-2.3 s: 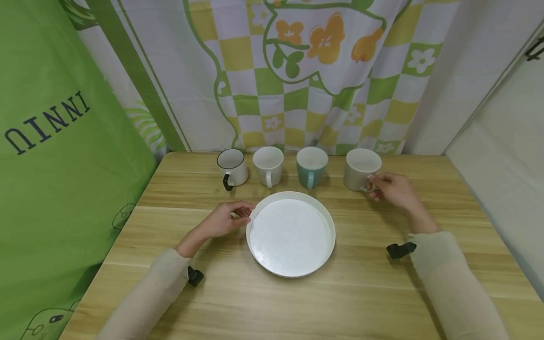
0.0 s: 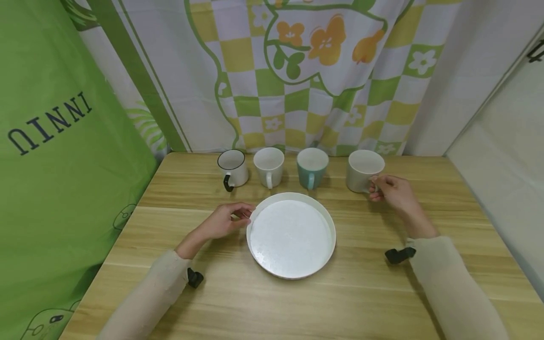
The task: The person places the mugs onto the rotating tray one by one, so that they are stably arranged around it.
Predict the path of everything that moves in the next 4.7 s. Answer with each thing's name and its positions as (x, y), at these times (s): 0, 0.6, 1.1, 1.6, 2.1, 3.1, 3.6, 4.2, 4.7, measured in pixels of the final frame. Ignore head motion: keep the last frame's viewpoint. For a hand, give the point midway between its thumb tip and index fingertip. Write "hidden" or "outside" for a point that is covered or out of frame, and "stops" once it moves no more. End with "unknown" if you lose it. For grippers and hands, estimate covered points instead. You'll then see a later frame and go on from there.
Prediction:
large off-white mug: (365, 171) (363, 172) (357, 174) (351, 176) (340, 181) (319, 188) (304, 194) (289, 199) (280, 200)
right hand: (374, 181) (374, 182) (369, 185) (365, 189) (357, 194) (338, 202) (325, 208) (310, 213) (302, 213)

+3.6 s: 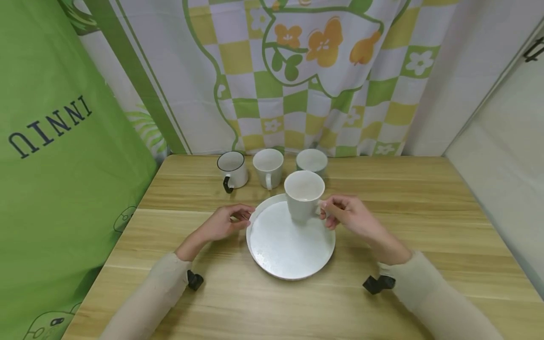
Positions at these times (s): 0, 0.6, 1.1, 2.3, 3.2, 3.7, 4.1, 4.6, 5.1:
large off-white mug: (303, 195) (287, 200) (280, 201) (269, 203) (269, 204) (270, 204) (270, 205) (265, 211) (265, 211)
right hand: (324, 209) (309, 213) (301, 213) (290, 215) (295, 203) (294, 197) (298, 196) (307, 194) (312, 191)

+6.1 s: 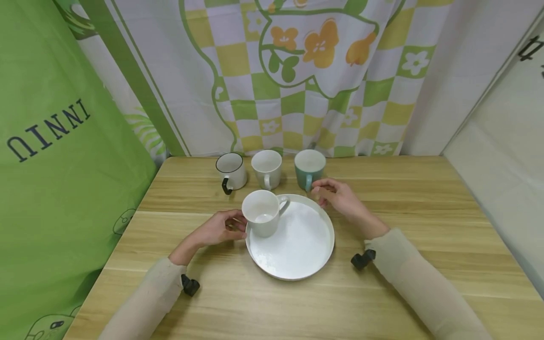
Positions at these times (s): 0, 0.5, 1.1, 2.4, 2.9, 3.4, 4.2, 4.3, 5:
right hand: (317, 188) (316, 183) (314, 182) (320, 182) (328, 179) stops

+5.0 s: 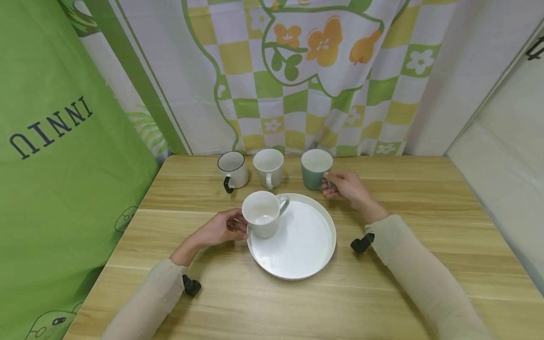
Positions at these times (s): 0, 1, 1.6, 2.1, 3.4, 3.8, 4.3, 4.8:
teal mug: (316, 170) (316, 170) (317, 172) (318, 173) (314, 181) (310, 191) (306, 200) (306, 201)
right hand: (327, 178) (329, 178) (331, 179) (333, 181) (332, 194) (331, 203) (330, 210) (329, 212)

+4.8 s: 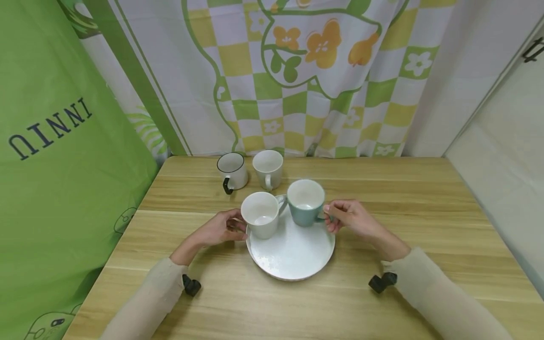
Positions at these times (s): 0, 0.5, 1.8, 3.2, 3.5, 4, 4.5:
right hand: (328, 213) (325, 215) (323, 202) (325, 197) (327, 197) (331, 201) (334, 209)

